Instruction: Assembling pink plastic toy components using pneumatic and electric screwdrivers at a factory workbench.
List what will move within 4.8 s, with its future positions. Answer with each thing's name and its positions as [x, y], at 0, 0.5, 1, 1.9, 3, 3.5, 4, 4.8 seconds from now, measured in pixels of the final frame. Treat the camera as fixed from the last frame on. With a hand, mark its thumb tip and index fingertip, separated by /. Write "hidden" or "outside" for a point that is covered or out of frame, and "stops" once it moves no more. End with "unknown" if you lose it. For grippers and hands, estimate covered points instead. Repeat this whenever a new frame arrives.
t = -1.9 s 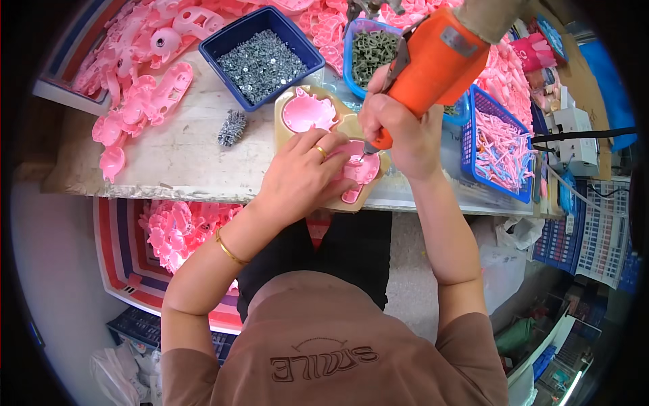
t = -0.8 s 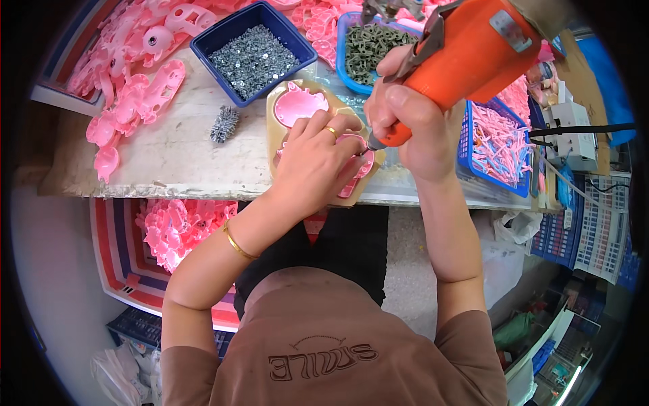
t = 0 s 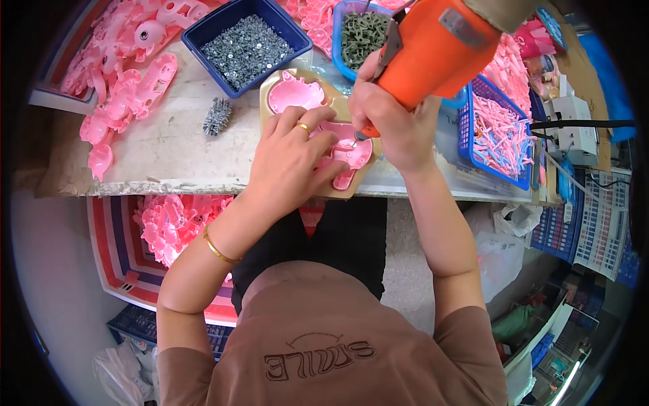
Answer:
orange electric screwdriver: [431, 53] [421, 51] outside stops
black pneumatic screwdriver with blue hose: outside outside outside [377, 27] [423, 13] [400, 19] [397, 21] [411, 28]
left hand: [339, 166]/[329, 144] [338, 165]/[327, 143] [330, 177]/[329, 144] [327, 176]/[326, 145] [334, 152]/[318, 123] [313, 145]/[311, 137] [308, 148]/[308, 136] [314, 156]/[312, 149]
right hand: [363, 83]/[365, 75] [362, 80]/[368, 75] [513, 32]/outside outside unknown

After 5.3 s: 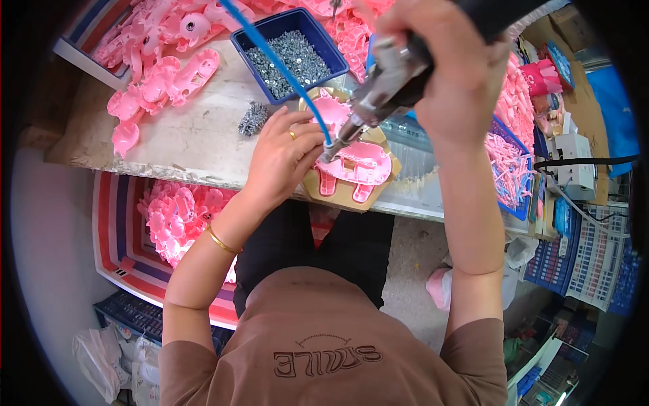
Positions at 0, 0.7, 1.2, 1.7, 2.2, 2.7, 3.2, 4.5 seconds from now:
black pneumatic screwdriver with blue hose: [406, 69] [481, 49] [456, 18] outside stops
pink animal toy body shell: [352, 157] [352, 157] [348, 148] [363, 133] [405, 153] [426, 174] hidden hidden
left hand: [318, 151]/[322, 141] [258, 124]/[259, 112] [330, 182]/[338, 167] [309, 164]/[316, 153] [387, 172]/[386, 162] [396, 175]/[401, 165] [195, 229]/[185, 183] [352, 172]/[362, 155]

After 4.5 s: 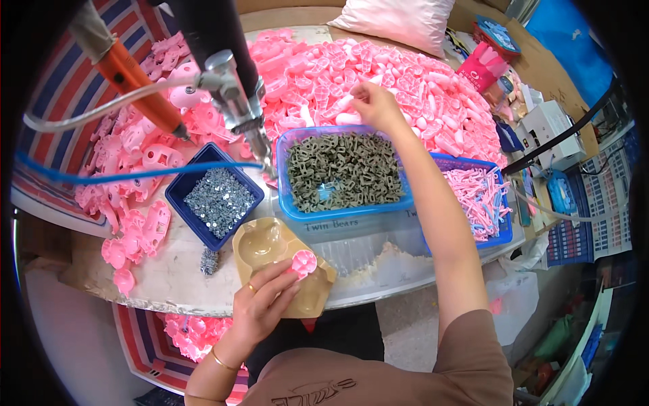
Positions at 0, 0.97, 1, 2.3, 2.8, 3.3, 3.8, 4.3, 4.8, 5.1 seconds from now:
pink animal toy body shell: hidden hidden hidden hidden [111, 202] [271, 268] [289, 268] [291, 272] [288, 266] [288, 264]
small pink toy leg: [303, 264] [298, 281] [299, 284] [276, 302] stops
left hand: [295, 287]/[294, 274] [294, 308]/[293, 294] [297, 311]/[297, 297] [151, 153]/[136, 133] [102, 214]/[101, 207] [249, 286]/[240, 261] [294, 299]/[281, 261] [302, 295]/[297, 260] stops
right hand: [345, 105]/[348, 98] [316, 76]/[313, 70] [318, 73]/[316, 68] [301, 302]/[290, 297] [290, 311]/[282, 305] [303, 296]/[288, 264] [325, 293]/[314, 254] [321, 293]/[311, 261] [321, 229]/[320, 212] [305, 175]/[303, 166]

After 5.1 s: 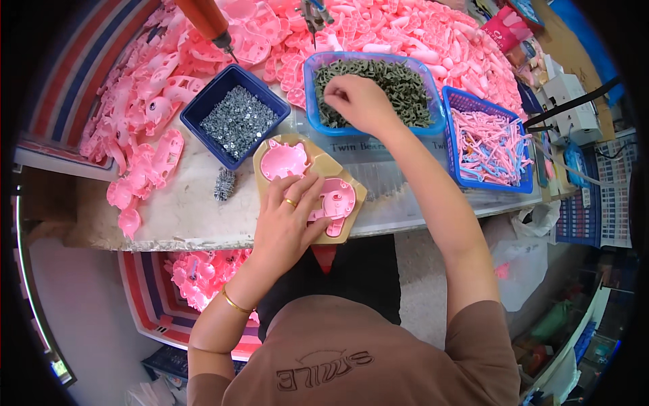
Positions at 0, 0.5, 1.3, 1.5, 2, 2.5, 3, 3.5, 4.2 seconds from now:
pink animal toy body shell: [312, 186] [314, 182] [313, 183] [311, 185] [308, 188] [302, 189] [292, 191] [296, 189] [297, 188]
small gray-green plastic connector: [333, 95] [334, 181] [317, 189] [331, 190] [334, 200] [319, 208] [297, 201] stops
thin pink plastic linkage rod: hidden hidden [438, 108] [368, 179] [347, 200] [327, 211] [304, 206] [307, 203] hidden
left hand: [324, 222]/[322, 181] [340, 192]/[341, 159] [305, 175]/[312, 174] [317, 176]/[325, 177] [321, 184]/[329, 186] [298, 187]/[309, 181] [266, 198]/[269, 187] [281, 206]/[284, 196] [297, 221]/[298, 203]
right hand: [332, 99]/[330, 90] [353, 186]/[349, 182] [443, 123]/[442, 121] [388, 183]/[386, 177] [357, 203]/[359, 200] [330, 209]/[320, 193] [308, 205]/[310, 196] stops

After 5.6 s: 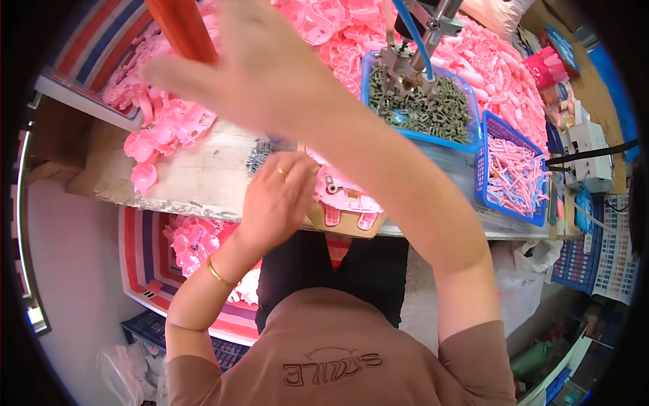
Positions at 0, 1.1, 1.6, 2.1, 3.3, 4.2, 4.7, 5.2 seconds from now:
orange electric screwdriver: [182, 28] [349, 29] [392, 44] [440, 90] [436, 103] [209, 42] stops
black pneumatic screwdriver with blue hose: [421, 30] [421, 30] [421, 30] [421, 30] [421, 30] [410, 71] [403, 95] [397, 108]
pink animal toy body shell: [343, 188] [343, 188] [343, 188] [354, 184] [357, 183] [354, 178] [355, 185] [354, 185]
left hand: [312, 181]/[311, 167] [308, 122]/[305, 115] [344, 171]/[336, 164] [358, 203]/[361, 183] [360, 209]/[364, 193] [347, 216]/[356, 190] [349, 217]/[348, 192] [348, 218]/[349, 193]
right hand: [193, 64]/outside [291, 54]/[298, 36] [319, 78]/[310, 58] [367, 131]/[369, 101] [375, 139]/[390, 122] unknown

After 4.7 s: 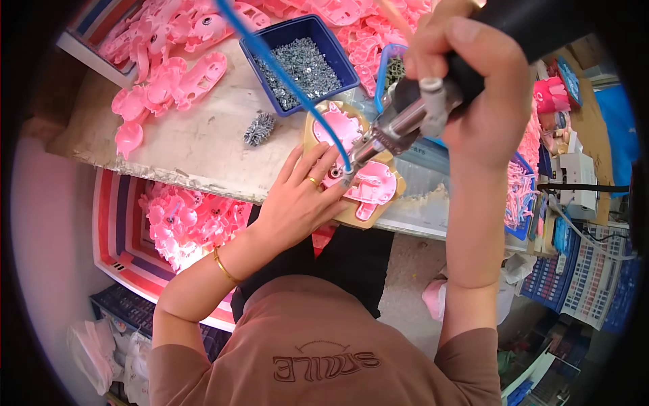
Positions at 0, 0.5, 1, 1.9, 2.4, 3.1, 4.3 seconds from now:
black pneumatic screwdriver with blue hose: [436, 91] [424, 102] [473, 32] outside stops
small pink toy leg: hidden hidden hidden hidden [364, 176] [306, 188] [329, 180]
left hand: [341, 204]/[344, 179] [340, 206]/[345, 181] [331, 201]/[336, 183] [275, 219]/[291, 179] [364, 190]/[380, 177] [303, 204]/[318, 186] [323, 211]/[334, 198]
right hand: [470, 18]/outside [451, 3]/outside unknown

